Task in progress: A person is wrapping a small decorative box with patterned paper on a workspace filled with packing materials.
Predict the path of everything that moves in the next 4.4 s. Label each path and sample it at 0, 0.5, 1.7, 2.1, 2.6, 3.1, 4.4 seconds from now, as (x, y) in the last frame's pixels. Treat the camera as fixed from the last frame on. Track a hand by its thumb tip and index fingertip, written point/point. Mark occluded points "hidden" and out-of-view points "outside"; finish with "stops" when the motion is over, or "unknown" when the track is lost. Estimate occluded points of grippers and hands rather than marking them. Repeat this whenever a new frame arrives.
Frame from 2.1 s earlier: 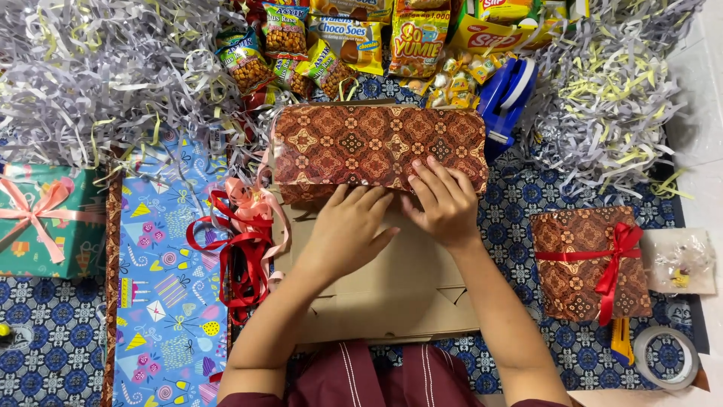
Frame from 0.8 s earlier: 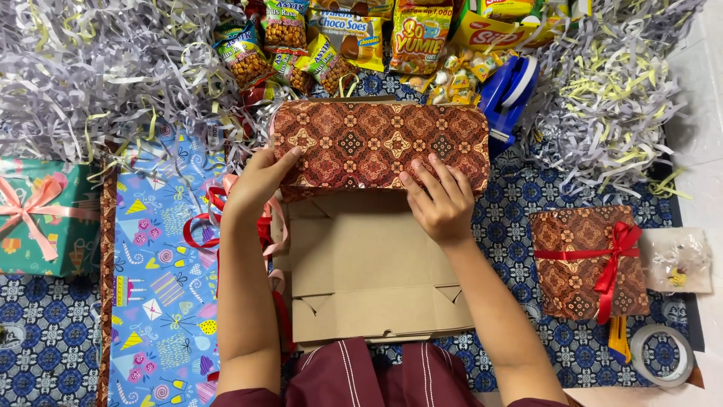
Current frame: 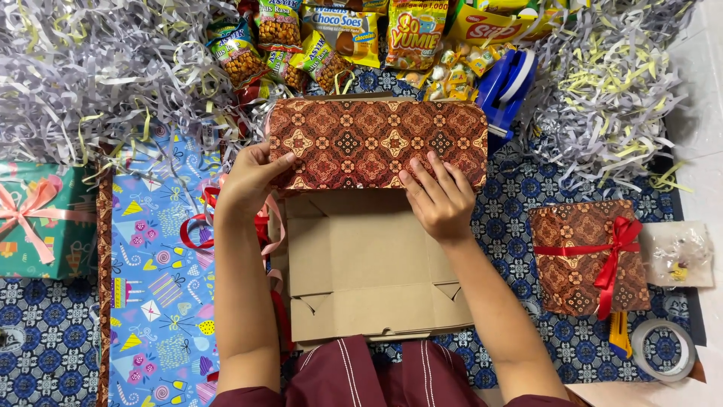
left hand: (299, 151)/(296, 158) (277, 150)/(280, 153) (393, 178)/(407, 155) (395, 180)/(409, 158) (391, 170)/(406, 149) (391, 169)/(406, 148) (386, 176)/(404, 148)
right hand: (408, 181)/(397, 170) (410, 177)/(398, 170) (474, 147)/(466, 124) (476, 108)/(486, 96) (511, 158)/(513, 134) (460, 185)/(464, 170) (404, 179)/(404, 162)

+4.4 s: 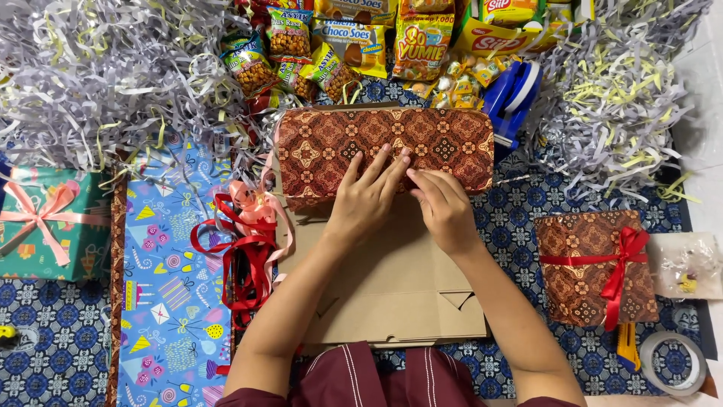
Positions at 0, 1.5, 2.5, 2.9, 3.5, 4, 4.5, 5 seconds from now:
left hand: (391, 184)/(409, 157) (306, 204)/(285, 155) (287, 177)/(273, 154) (400, 188)/(401, 180) stops
right hand: (408, 187)/(409, 170) (407, 183)/(406, 177) (407, 184)/(404, 181) (410, 183)/(405, 180) (501, 135)/(509, 133) (526, 116)/(521, 113) (509, 138)/(508, 136) (499, 151)/(497, 151)

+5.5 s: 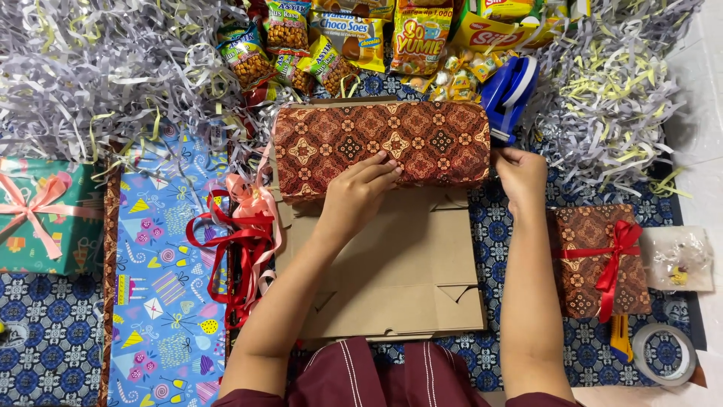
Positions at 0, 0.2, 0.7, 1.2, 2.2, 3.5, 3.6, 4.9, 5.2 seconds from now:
box wrapped in brown batik paper: (383, 149) (382, 150) (382, 148) (382, 148) (382, 149) (374, 131) stops
left hand: (396, 180)/(400, 174) (396, 180)/(399, 176) (397, 181)/(399, 175) (394, 181)/(395, 182) (395, 180)/(396, 182) (368, 179)/(365, 163) (367, 178)/(366, 165) (350, 182)/(362, 173) (350, 183)/(361, 172)
right hand: (485, 150)/(486, 147) (497, 156)/(494, 148) (424, 202)/(448, 197) (405, 190)/(428, 198) (412, 191)/(428, 194) (516, 126)/(513, 125) (512, 129)/(510, 129) (440, 180)/(438, 174) (368, 197)/(364, 191)

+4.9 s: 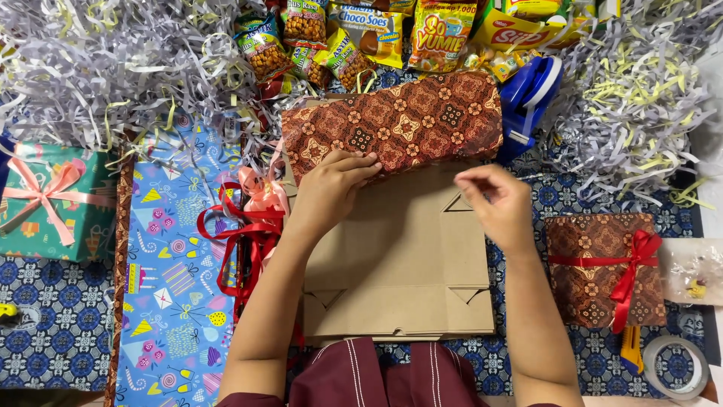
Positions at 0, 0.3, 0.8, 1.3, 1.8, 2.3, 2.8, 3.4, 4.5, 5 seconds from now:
box wrapped in brown batik paper: (392, 128) (391, 130) (392, 128) (391, 128) (394, 129) (400, 192) (404, 198) (403, 197) (402, 207) (402, 209)
left hand: (365, 181)/(378, 172) (365, 182)/(377, 171) (364, 181)/(375, 172) (364, 182)/(375, 173) (376, 186)/(378, 147) (412, 246)/(412, 231) (365, 132)/(343, 117) (370, 125)/(376, 138) (374, 121)/(379, 131) (392, 118)/(391, 129)
right hand: (458, 182)/(455, 176) (382, 197)/(378, 190) (375, 184)/(370, 182) (377, 182)/(389, 195) (430, 179)/(440, 179) (429, 181)/(445, 156) (453, 139)/(454, 121) (436, 127)/(424, 147) (427, 127)/(419, 125) (400, 118)/(400, 129)

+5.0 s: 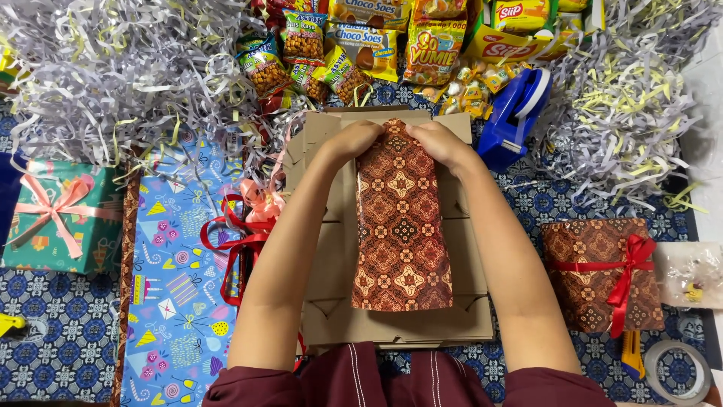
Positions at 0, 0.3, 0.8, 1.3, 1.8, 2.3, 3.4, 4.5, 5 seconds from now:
box wrapped in brown batik paper: (400, 216) (400, 216) (400, 216) (398, 219) (406, 219) (405, 219) (407, 221) (397, 224) (391, 229)
left hand: (388, 127)/(388, 138) (389, 130)/(389, 138) (389, 127)/(387, 132) (380, 125)/(384, 132) (383, 129)/(386, 136) (377, 128)/(381, 137) (380, 125)/(377, 135) (387, 144)/(375, 151) (391, 151)/(377, 151)
right hand: (395, 127)/(395, 138) (395, 126)/(397, 137) (406, 114)/(406, 126) (411, 122)/(397, 117) (405, 115)/(398, 114) (441, 116)/(435, 113) (417, 126)/(410, 129) (404, 147)/(403, 150) (404, 154)/(401, 148)

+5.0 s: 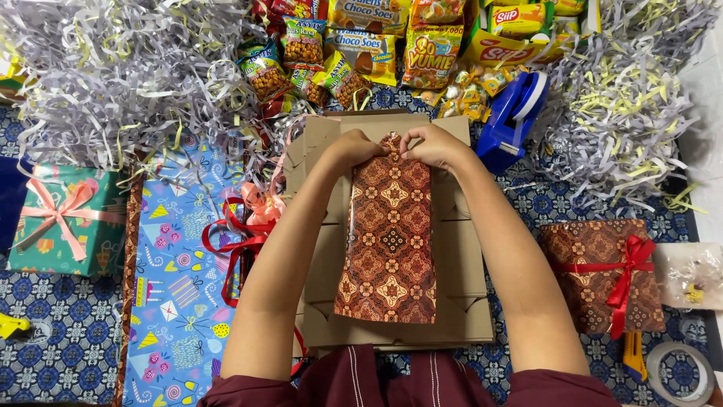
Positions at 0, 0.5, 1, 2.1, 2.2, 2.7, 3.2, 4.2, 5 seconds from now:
box wrapped in brown batik paper: (390, 232) (388, 232) (393, 235) (391, 238) (391, 238) (392, 240) (391, 241) (391, 243) (407, 234)
left hand: (389, 154)/(376, 155) (388, 152)/(380, 151) (391, 157)/(372, 172) (391, 157)/(371, 175) (392, 157)/(371, 175) (390, 158)/(370, 177) (378, 145)/(364, 174) (383, 151)/(383, 165) (374, 136)/(375, 154)
right hand: (403, 157)/(400, 151) (403, 155)/(403, 161) (410, 145)/(403, 163) (396, 158)/(389, 147) (397, 159)/(390, 144) (394, 149)/(385, 150) (391, 178)/(390, 158) (394, 167)/(389, 155) (438, 207)/(445, 167)

